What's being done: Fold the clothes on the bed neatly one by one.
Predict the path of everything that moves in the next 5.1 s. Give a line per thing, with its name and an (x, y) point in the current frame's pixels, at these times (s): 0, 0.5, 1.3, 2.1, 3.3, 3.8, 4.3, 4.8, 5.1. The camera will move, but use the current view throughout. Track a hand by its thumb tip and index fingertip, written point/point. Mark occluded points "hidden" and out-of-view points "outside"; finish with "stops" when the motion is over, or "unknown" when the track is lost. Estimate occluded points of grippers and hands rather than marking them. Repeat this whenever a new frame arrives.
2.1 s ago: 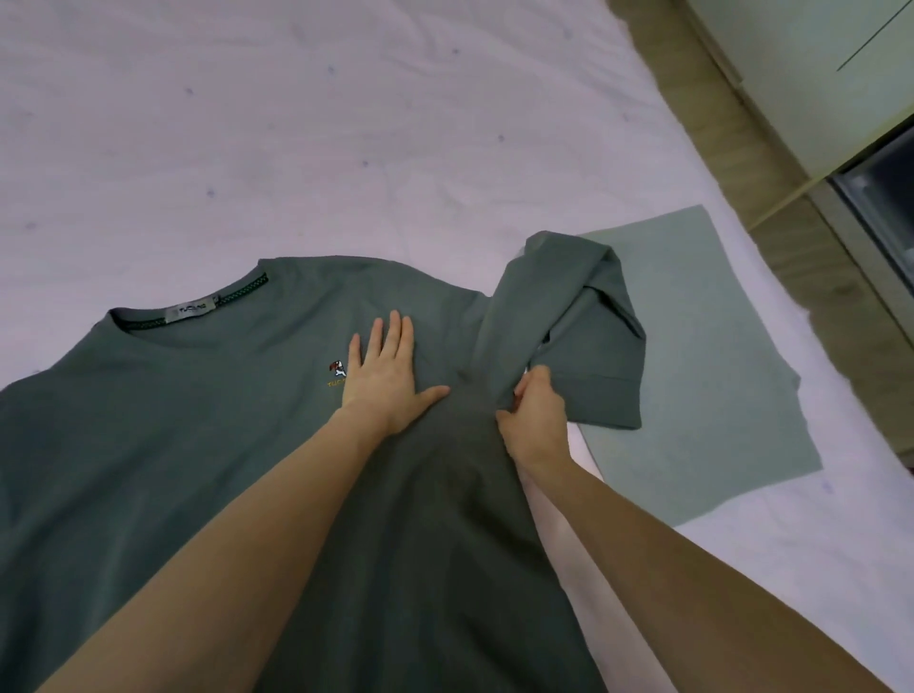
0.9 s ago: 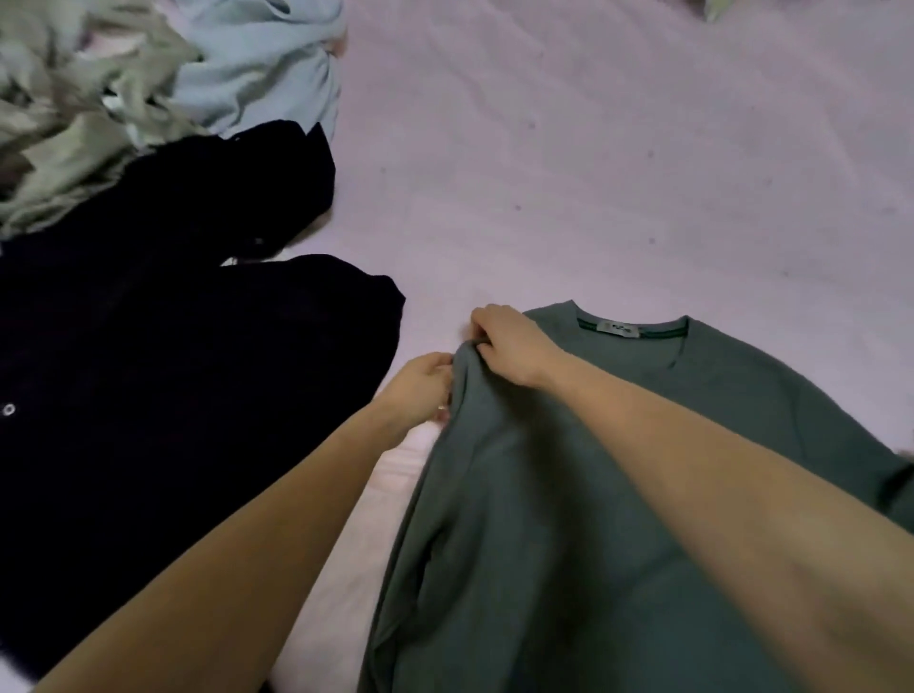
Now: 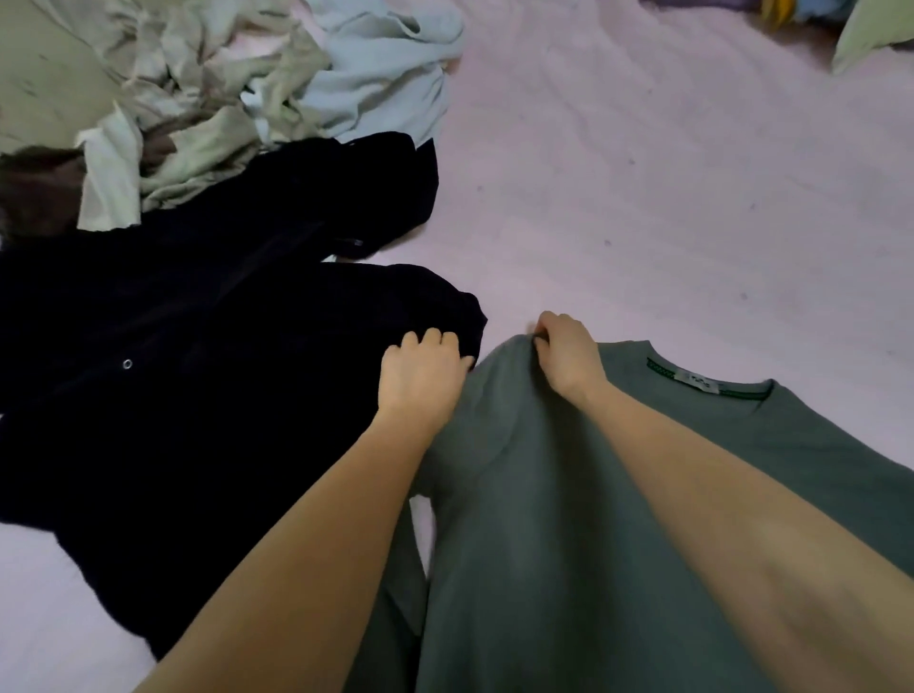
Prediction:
dark green sweatshirt: (657, 600) (650, 594) (640, 604) (609, 611) (609, 611) (620, 653) outside outside outside
left hand: (462, 354)/(442, 346) (522, 384)/(542, 359) (646, 346)/(644, 313) (696, 436)/(664, 381) outside outside outside outside outside
right hand: (547, 334)/(541, 339) (601, 345)/(584, 321) (764, 384)/(771, 377) (759, 437)/(792, 414) outside outside outside outside outside

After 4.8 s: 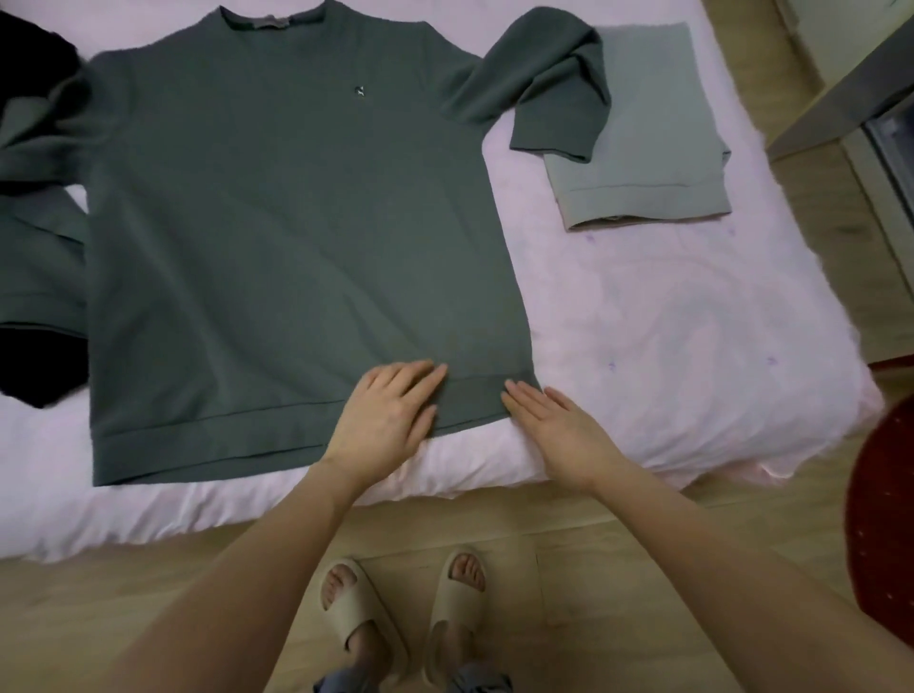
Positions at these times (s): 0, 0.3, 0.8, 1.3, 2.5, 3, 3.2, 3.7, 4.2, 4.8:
dark green sweatshirt: (300, 229) (300, 229) (275, 221) (182, 209) (255, 223) (248, 244) (257, 240) (274, 235) (281, 243) (291, 244)
left hand: (437, 415)/(436, 385) (218, 336)/(225, 339) outside outside (120, 436)/(99, 429) (96, 494)/(83, 470) (171, 511)/(175, 482) (230, 507)/(238, 486) (374, 424)/(392, 416) (437, 430)/(449, 417)
right hand: (543, 424)/(509, 384) (407, 367)/(405, 371) outside/(20, 296) outside (168, 464)/(147, 436) (139, 488)/(144, 480) (280, 465)/(272, 444) (371, 470)/(353, 452) (492, 397)/(491, 387) (527, 392)/(532, 400)

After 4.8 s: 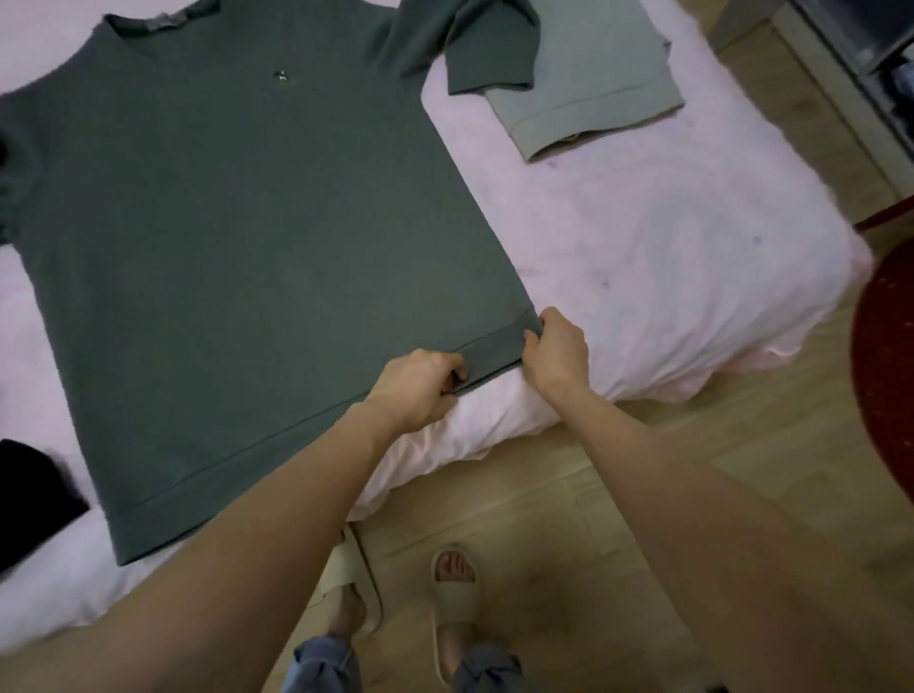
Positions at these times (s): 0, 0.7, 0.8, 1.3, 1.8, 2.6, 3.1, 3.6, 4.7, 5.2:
dark green sweatshirt: (257, 243) (252, 245) (252, 245) (273, 203) (308, 90) (341, 78) (353, 53) (242, 140) (242, 217) (242, 217)
left hand: (453, 391)/(461, 377) (329, 220)/(329, 226) (322, 167)/(324, 177) (418, 32)/(418, 41) outside outside outside outside (91, 175)/(64, 155) (299, 19)/(284, 14)
right hand: (531, 332)/(538, 338) (466, 209)/(480, 217) (452, 146)/(464, 150) (512, 53)/(547, 53) outside outside outside outside (133, 138)/(128, 124) outside

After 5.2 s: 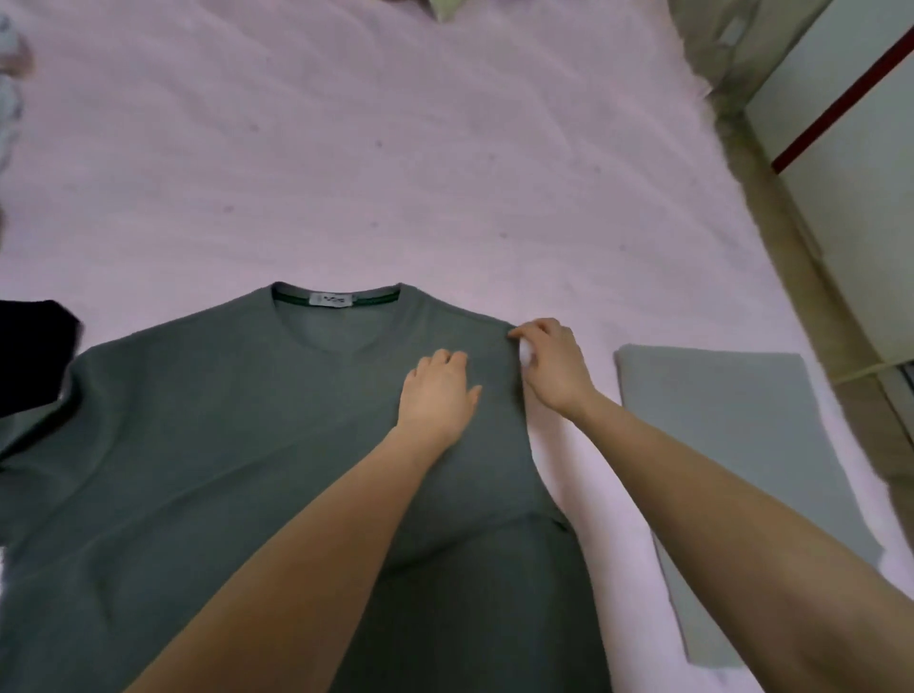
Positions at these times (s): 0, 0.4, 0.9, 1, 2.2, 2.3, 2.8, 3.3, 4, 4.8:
dark green sweatshirt: (314, 579) (328, 546) (315, 577) (306, 589) (328, 632) (276, 659) outside outside hidden outside
left hand: (478, 379)/(461, 354) (504, 363)/(483, 347) (512, 459)/(499, 409) (505, 467)/(499, 416) outside outside outside outside outside (436, 648)/(453, 556)
right hand: (540, 358)/(514, 336) (517, 345)/(514, 348) (518, 481)/(522, 457) (526, 519)/(520, 489) outside/(12, 572) outside outside outside outside (548, 571)/(542, 558)

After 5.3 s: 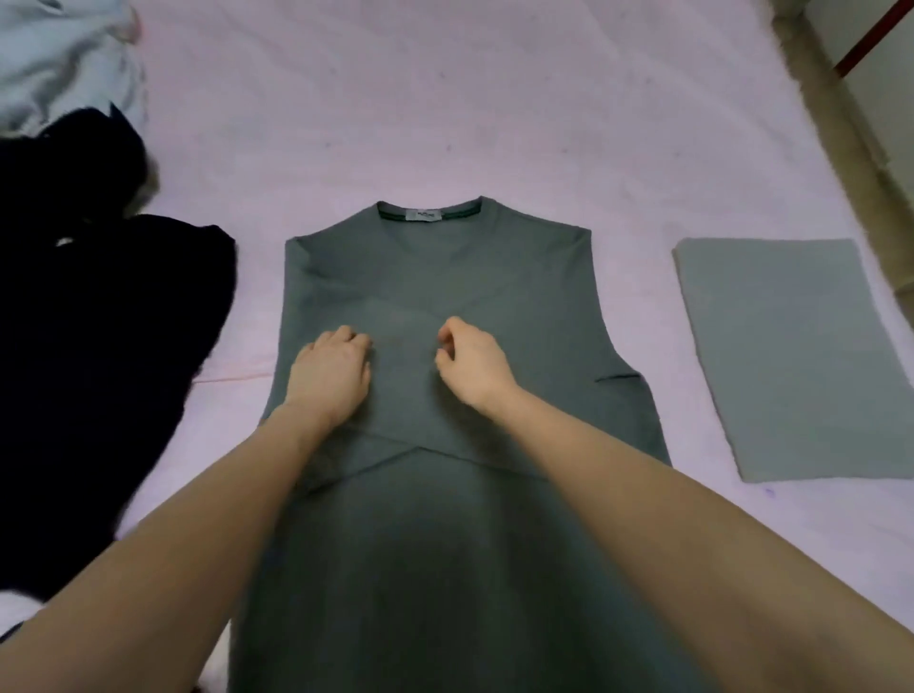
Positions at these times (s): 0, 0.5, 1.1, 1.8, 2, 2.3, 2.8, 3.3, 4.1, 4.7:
dark green sweatshirt: (450, 472) (418, 446) (389, 450) (409, 442) (404, 442) (401, 456) (431, 461) (432, 452) stops
left hand: (366, 357)/(363, 345) (289, 414)/(293, 362) (226, 422)/(221, 415) (264, 402)/(265, 381) (242, 391)/(244, 396) (295, 352)/(306, 345) (424, 338)/(440, 324) (383, 315)/(389, 309) (338, 326)/(301, 291) (313, 321)/(281, 286)
right hand: (444, 349)/(443, 341) (293, 262)/(305, 269) (272, 250)/(264, 255) (279, 277)/(286, 281) (256, 272)/(259, 274) (349, 305)/(352, 296) (523, 352)/(533, 359) (551, 354)/(547, 351) (457, 356)/(491, 325) (457, 364)/(494, 338)

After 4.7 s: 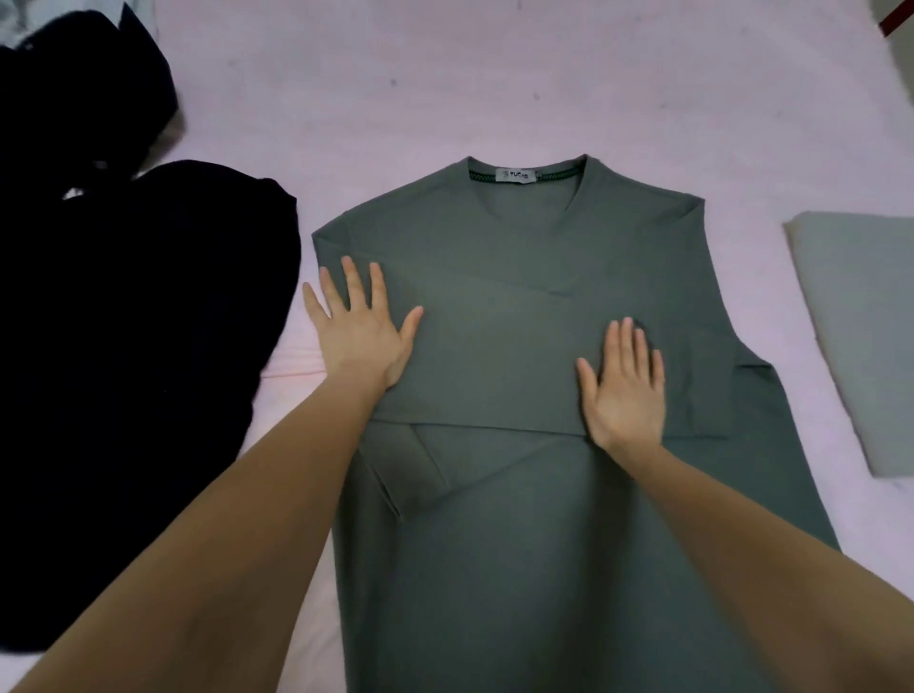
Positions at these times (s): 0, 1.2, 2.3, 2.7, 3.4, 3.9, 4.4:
dark green sweatshirt: (564, 457) (630, 546) outside (699, 613) (560, 395) (548, 388) (554, 382)
left hand: (416, 306)/(371, 261) outside outside (506, 630)/(502, 599) (427, 261)/(425, 252) (454, 261)/(434, 245) (471, 236)/(447, 246)
right hand: (584, 358)/(617, 327) outside outside outside (689, 259)/(676, 250) (634, 253)/(641, 231) (614, 243)/(614, 242)

